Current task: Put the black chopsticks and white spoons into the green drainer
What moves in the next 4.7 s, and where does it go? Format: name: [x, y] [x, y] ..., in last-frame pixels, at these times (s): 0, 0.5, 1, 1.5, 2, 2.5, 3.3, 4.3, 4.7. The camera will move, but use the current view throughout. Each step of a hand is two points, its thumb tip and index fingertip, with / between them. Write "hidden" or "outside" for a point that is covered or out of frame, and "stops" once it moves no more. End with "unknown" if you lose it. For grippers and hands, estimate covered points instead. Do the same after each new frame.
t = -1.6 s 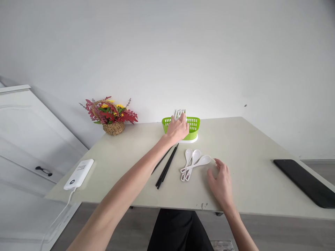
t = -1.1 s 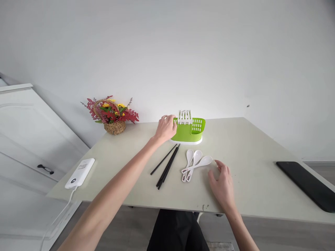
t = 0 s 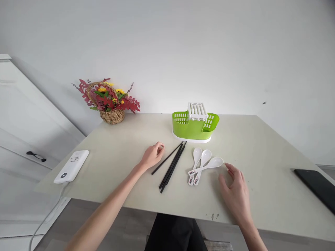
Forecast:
pair of black chopsticks: [167, 159] [167, 159] [169, 159] [168, 161] [167, 160] [155, 156] [146, 139] [151, 150] [181, 160]
left hand: [164, 149]/[165, 149] [167, 152]/[164, 157] [172, 160]/[167, 161] [171, 160]/[166, 160] [169, 160]/[166, 159] [148, 162]/[151, 165] [151, 147]/[152, 146] [158, 155]/[159, 155] [190, 166]/[188, 166]
right hand: [221, 174]/[225, 165] [220, 173]/[225, 165] [220, 173]/[226, 165] [219, 172]/[225, 165] [218, 173]/[225, 165] [218, 174]/[225, 166] [219, 174]/[225, 167] [215, 178]/[216, 170] [197, 186]/[191, 193]

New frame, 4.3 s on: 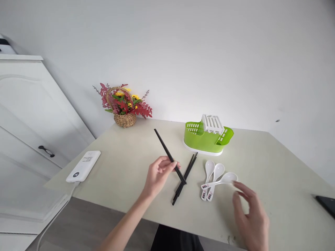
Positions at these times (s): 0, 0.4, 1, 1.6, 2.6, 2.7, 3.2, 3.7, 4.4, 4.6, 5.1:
pair of black chopsticks: [171, 157] [201, 170] [193, 113] [203, 113] [200, 122] stops
pair of black chopsticks: [184, 179] [184, 179] [184, 179] [184, 179] [184, 179] [184, 179] [184, 179] [185, 175] [169, 148] [158, 143] [154, 142]
left hand: [177, 163]/[176, 162] [213, 179]/[208, 178] [192, 108]/[185, 109] [207, 109]/[201, 110] [191, 124]/[189, 119] [192, 125]/[189, 120] [190, 158]/[183, 162] [188, 176]/[184, 178] [172, 153]/[169, 157] [163, 149]/[162, 151] [159, 150]/[160, 152]
right hand: [234, 193]/[233, 185] [217, 200]/[208, 207] [242, 195]/[237, 189] [240, 194]/[233, 191] [236, 195]/[231, 193] [235, 197]/[231, 194] [234, 198]/[232, 195] [233, 200]/[233, 197] stops

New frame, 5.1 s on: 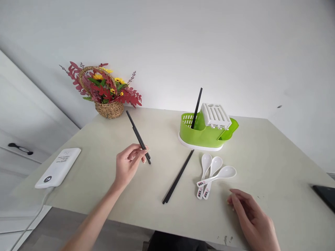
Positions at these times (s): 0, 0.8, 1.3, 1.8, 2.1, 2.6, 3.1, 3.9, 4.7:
pair of black chopsticks: [139, 138] [138, 140] [136, 146] [171, 172] [179, 185] [173, 189] [169, 135] [188, 110] [192, 112]
left hand: [146, 149]/[147, 151] [148, 150]/[148, 152] [148, 151]/[148, 155] [184, 180]/[188, 186] [173, 174]/[178, 169] [160, 170]/[163, 173] [163, 123]/[163, 128] [197, 105]/[189, 106] [173, 112]/[171, 117]
right hand: [232, 199]/[231, 194] [232, 199]/[231, 195] [234, 199]/[230, 195] [197, 211]/[189, 194] [198, 208]/[188, 203] [192, 214]/[193, 229] [223, 195]/[209, 192] [240, 195]/[231, 193] [240, 195]/[230, 191]

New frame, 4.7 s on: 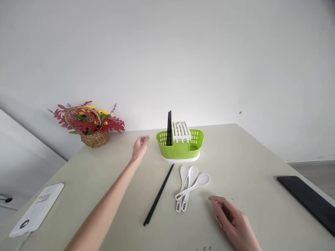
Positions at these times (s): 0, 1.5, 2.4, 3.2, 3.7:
pair of black chopsticks: [159, 194] hidden [136, 197] [152, 206] [156, 203]
right hand: [213, 204]/[209, 202] [212, 209]/[209, 201] [169, 227]/[167, 211] [169, 233]/[171, 238] [176, 230]/[172, 225]

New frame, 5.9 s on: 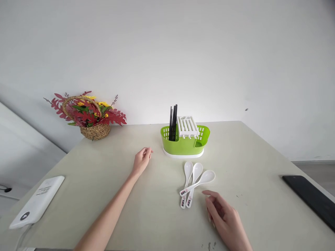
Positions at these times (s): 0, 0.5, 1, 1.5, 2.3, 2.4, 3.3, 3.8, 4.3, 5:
white spoon: [199, 183] [200, 182] [203, 154] [176, 130] [174, 140] stops
white spoon: [194, 182] [194, 182] [194, 182] [194, 182] [194, 182] [194, 182] [198, 188] [181, 113] [165, 133] [165, 138]
left hand: [151, 148]/[152, 154] [153, 154]/[154, 161] [152, 156]/[153, 164] [153, 157]/[154, 165] [154, 157]/[154, 164] [154, 157]/[154, 164] [154, 158]/[155, 165] stops
right hand: [207, 198]/[203, 194] [210, 174]/[211, 178] [216, 145]/[217, 148] [181, 130]/[178, 129] [187, 150]/[180, 144] [197, 153]/[192, 148] [204, 167]/[204, 171] [198, 107]/[196, 105] [170, 133]/[165, 134] [175, 152]/[168, 146]

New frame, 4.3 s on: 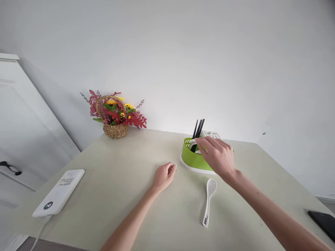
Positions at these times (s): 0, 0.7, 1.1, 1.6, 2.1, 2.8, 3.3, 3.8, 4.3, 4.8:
green drainer with white rack: [204, 155] [204, 155] [204, 155] [204, 155] [204, 155] [204, 155] [204, 155] [204, 155] [206, 154] [219, 153]
white spoon: [196, 142] [201, 147] stops
white spoon: [208, 200] [208, 200] [208, 200] [222, 186] [255, 151] [202, 127] [200, 138] [201, 144] stops
left hand: [177, 165]/[175, 173] [177, 165]/[175, 173] [199, 179]/[195, 178] [207, 193]/[212, 189] [228, 128]/[217, 117] [190, 123]/[183, 116] [190, 141]/[188, 135] [183, 149]/[183, 137] [164, 161]/[164, 160] [166, 167]/[166, 166]
right hand: [203, 142]/[197, 143] [209, 162]/[203, 155] [238, 186]/[236, 182] [241, 189]/[236, 184] [239, 188]/[234, 186] [236, 188]/[232, 187] [236, 189]/[232, 188] [236, 187]/[232, 184] [217, 168]/[216, 160] [231, 164]/[231, 163]

